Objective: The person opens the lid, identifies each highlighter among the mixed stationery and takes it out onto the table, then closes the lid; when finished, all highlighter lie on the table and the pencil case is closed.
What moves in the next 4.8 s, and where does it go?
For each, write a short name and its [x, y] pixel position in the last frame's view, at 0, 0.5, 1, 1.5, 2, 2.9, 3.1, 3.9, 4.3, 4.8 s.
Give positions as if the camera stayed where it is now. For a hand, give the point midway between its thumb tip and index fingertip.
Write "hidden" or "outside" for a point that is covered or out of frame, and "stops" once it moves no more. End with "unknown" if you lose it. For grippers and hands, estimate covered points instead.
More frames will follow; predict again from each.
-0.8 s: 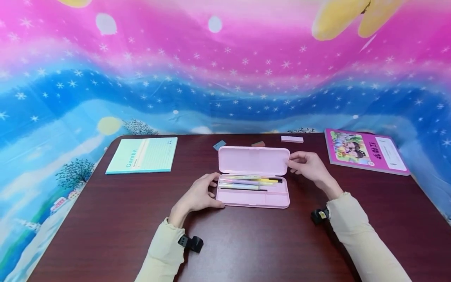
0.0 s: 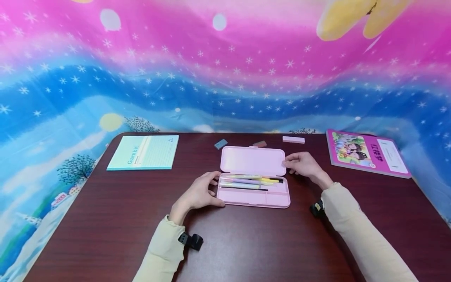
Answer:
purple highlighter: [241, 181] [241, 181] [241, 181] [241, 181] [241, 181] [242, 182] [242, 182] [247, 179] [252, 174] [258, 169]
right hand: [279, 162] [283, 151] [273, 158] [260, 164] [252, 178] [254, 186] [255, 186] [256, 176] [261, 172] [271, 167]

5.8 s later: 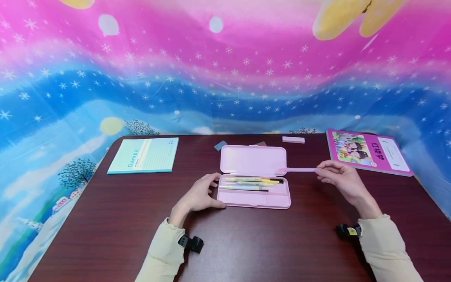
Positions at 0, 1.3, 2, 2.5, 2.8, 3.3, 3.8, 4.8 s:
purple highlighter: [298, 170] [311, 178] stops
right hand: [313, 169] [327, 177] [325, 177] [325, 176] [326, 175] [310, 161] [271, 161] [253, 185]

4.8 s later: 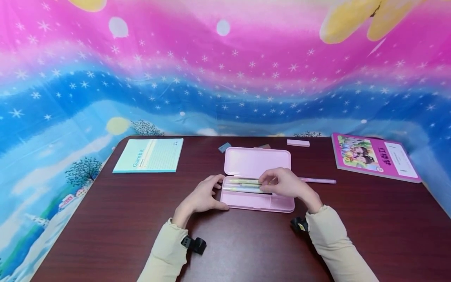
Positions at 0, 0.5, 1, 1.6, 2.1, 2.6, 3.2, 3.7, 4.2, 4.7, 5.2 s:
pale blue-green highlighter: [245, 190] [245, 189] [245, 190] [245, 190] [246, 185] [251, 175] [256, 167] [272, 163] [297, 170] [316, 175] [316, 183]
right hand: [256, 187] [257, 192] [257, 193] [258, 191] [257, 183] [264, 173] [271, 165] [290, 160] [313, 167] [332, 173] [333, 182]

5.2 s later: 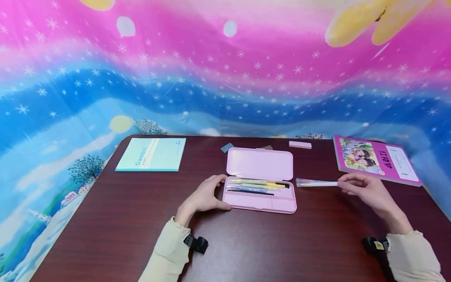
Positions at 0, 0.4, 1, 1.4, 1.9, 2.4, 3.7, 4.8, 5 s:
right hand: [335, 184] [334, 188] [332, 191] [332, 189] [321, 174] [291, 165] [260, 182] stops

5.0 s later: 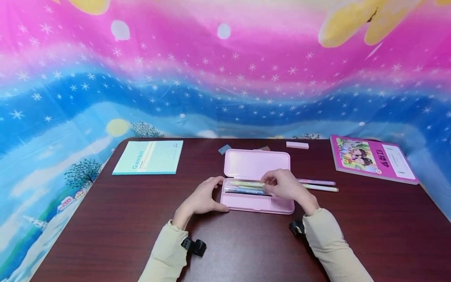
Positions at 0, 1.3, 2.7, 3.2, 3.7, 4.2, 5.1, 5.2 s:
pale yellow highlighter: [249, 184] [255, 172] [314, 181] [319, 189] [320, 193] [322, 193] [317, 193] [317, 193]
right hand: [260, 186] [267, 169] [329, 181] [335, 188] [336, 193] [337, 195] [340, 188] [341, 184]

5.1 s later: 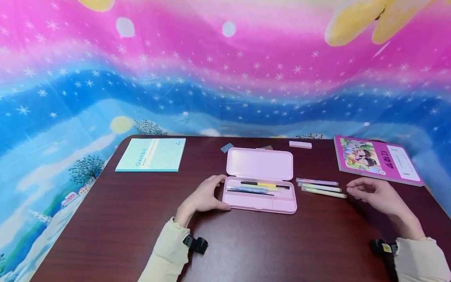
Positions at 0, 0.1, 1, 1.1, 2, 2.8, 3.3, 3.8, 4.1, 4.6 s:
thin black pen: [251, 193] [251, 193] [251, 193] [251, 193] [251, 193] [250, 193] [252, 193] [253, 190] [254, 184] [257, 174]
right hand: [343, 188] [344, 184] [281, 165] [277, 169] [263, 184] [264, 195] [266, 196] [268, 189] [270, 181] [275, 174]

